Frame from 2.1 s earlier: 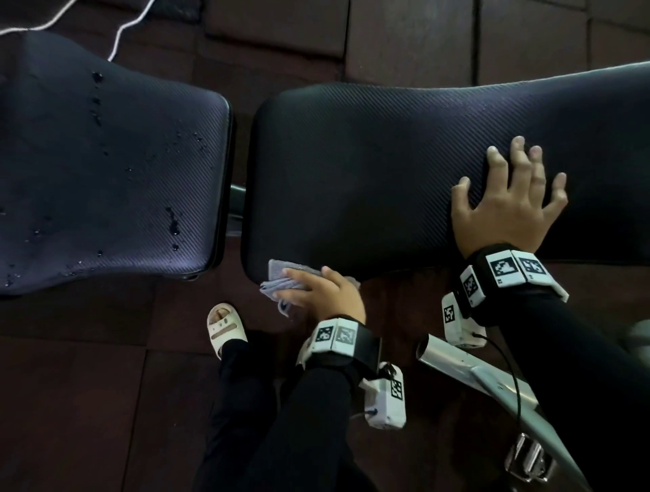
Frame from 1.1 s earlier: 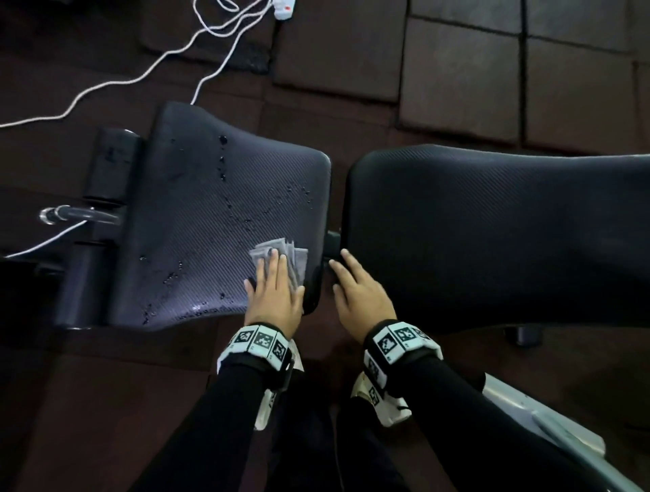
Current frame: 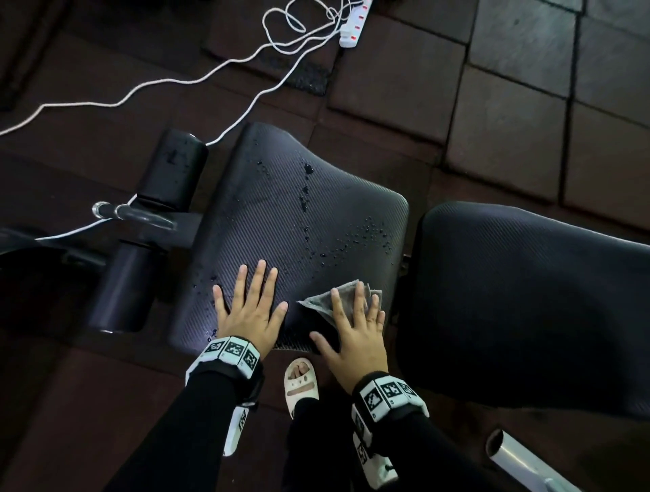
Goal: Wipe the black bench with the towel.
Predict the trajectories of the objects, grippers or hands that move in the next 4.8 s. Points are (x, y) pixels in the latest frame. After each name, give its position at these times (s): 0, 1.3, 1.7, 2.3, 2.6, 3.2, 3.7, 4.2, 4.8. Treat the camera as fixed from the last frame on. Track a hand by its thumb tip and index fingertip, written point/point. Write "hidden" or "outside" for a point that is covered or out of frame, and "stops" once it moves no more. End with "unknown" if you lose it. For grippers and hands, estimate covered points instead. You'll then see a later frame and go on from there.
gray towel: (343, 302) (339, 327) (312, 276) (329, 269) (315, 293) (379, 208) (310, 201) (374, 199) (375, 221)
left hand: (282, 303)/(269, 268) (255, 294)/(228, 265) (256, 294)/(228, 264) (257, 295)/(230, 265) (257, 295)/(231, 260) (257, 252)/(244, 207) stops
right hand: (315, 333)/(337, 290) (355, 354)/(326, 327) (328, 297)/(296, 266) (335, 291)/(313, 261) (335, 328)/(311, 299) (382, 242)/(382, 203) (320, 237)/(307, 194) (373, 237)/(375, 193) (380, 261)/(376, 216)

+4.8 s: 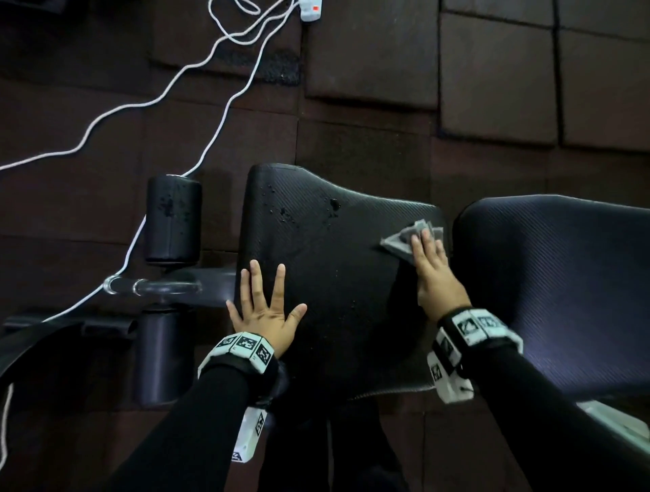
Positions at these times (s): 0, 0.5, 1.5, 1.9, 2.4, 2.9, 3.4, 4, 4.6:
gray towel: (414, 241) (338, 280) (331, 335) (260, 367) (298, 343) (257, 402) (269, 309) (274, 310) (275, 274)
left hand: (304, 307)/(280, 265) (303, 304)/(276, 265) (366, 343)/(340, 313) (276, 359)/(242, 346) (332, 342)/(297, 324) (287, 394)/(252, 389) (309, 309)/(270, 293) (263, 352)/(233, 335) (265, 353)/(230, 337)
right hand: (429, 282)/(416, 236) (365, 317)/(334, 279) (395, 302)/(390, 264) (396, 302)/(390, 265) (396, 302)/(390, 265) (396, 303)/(391, 265) (396, 303)/(391, 265) (287, 344)/(273, 301) (306, 305)/(270, 279)

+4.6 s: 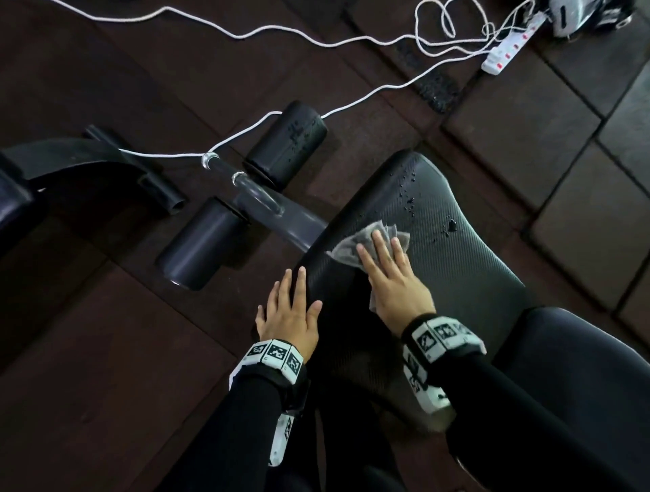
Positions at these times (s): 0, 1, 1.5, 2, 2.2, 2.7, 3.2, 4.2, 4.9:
gray towel: (370, 246) (444, 204) (377, 288) (292, 310) (272, 306) (274, 314) (357, 209) (400, 156) (474, 262)
left hand: (315, 302)/(296, 268) (312, 299)/(295, 268) (311, 300)/(289, 269) (283, 358)/(247, 330) (281, 357)/(246, 330) (283, 354)/(251, 326) (261, 312)/(258, 313) (257, 318)/(258, 314) (254, 318)/(257, 314)
right hand: (373, 288)/(366, 246) (449, 247)/(442, 202) (394, 329)/(375, 286) (298, 342)/(283, 314) (265, 332)/(255, 307) (271, 351)/(262, 335) (355, 231)/(344, 212) (396, 174)/(392, 152) (461, 236)/(467, 223)

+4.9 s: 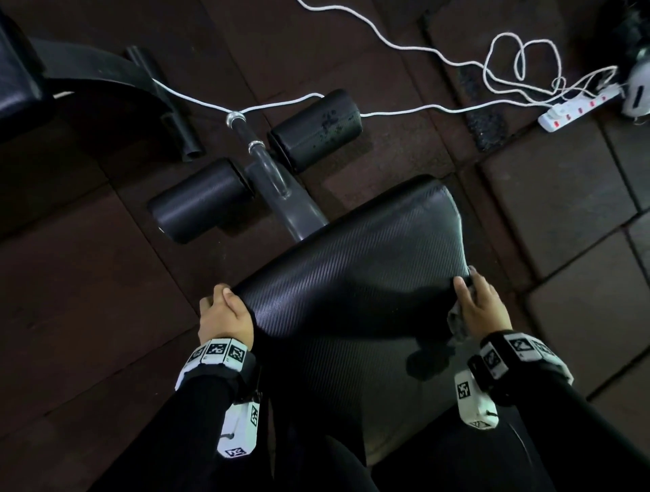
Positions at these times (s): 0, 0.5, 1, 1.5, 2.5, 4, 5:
gray towel: (460, 309) (463, 324) (475, 360) (465, 383) (390, 451) (335, 424) (237, 335)
left hand: (222, 291)/(227, 288) (225, 288)/(226, 288) (237, 284)/(229, 287) (236, 283)/(228, 283) (245, 294)/(230, 280) (351, 440)/(312, 416) (239, 337)/(209, 327)
right hand: (456, 280)/(467, 268) (458, 292)/(470, 273) (486, 331)/(489, 319) (465, 366)/(497, 368) (371, 443)/(405, 431) (403, 444)/(403, 402) (374, 430)/(401, 398)

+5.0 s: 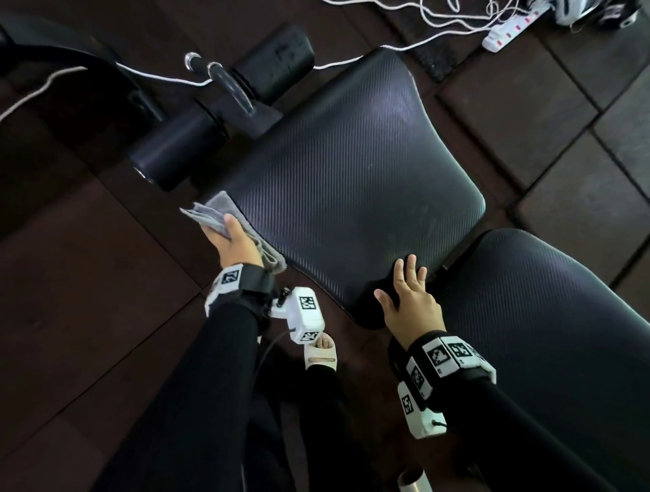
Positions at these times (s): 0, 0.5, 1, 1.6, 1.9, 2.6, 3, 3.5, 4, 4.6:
gray towel: (225, 223) (230, 233) (302, 203) (438, 240) (488, 317) hidden hidden hidden hidden outside
left hand: (226, 217)/(197, 223) (235, 229)/(218, 230) (320, 230)/(289, 191) (505, 328)/(408, 182) (552, 452)/(449, 225) unknown
right hand: (377, 290)/(398, 261) (379, 293)/(398, 260) (412, 260)/(418, 214) outside outside unknown

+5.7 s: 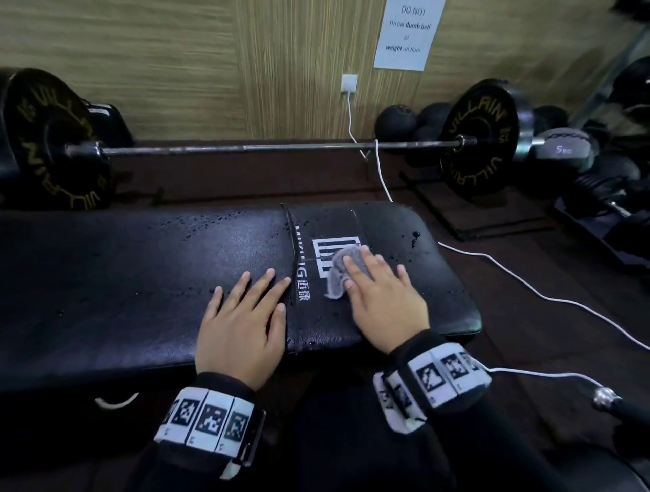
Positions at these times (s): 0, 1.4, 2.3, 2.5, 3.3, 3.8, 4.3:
gray towel: (343, 270) (368, 277) (397, 336) (375, 345) (451, 319) (463, 294) (427, 231)
left hand: (280, 307)/(287, 283) (280, 308)/(287, 282) (277, 310)/(285, 283) (276, 310)/(284, 283) (279, 308)/(285, 281) (264, 301)/(261, 266) (266, 300)/(260, 272)
right hand: (348, 284)/(346, 258) (366, 292)/(357, 265) (374, 349)/(405, 333) (349, 349)/(398, 328) (433, 314)/(455, 289) (440, 287)/(438, 259) (413, 227)/(413, 218)

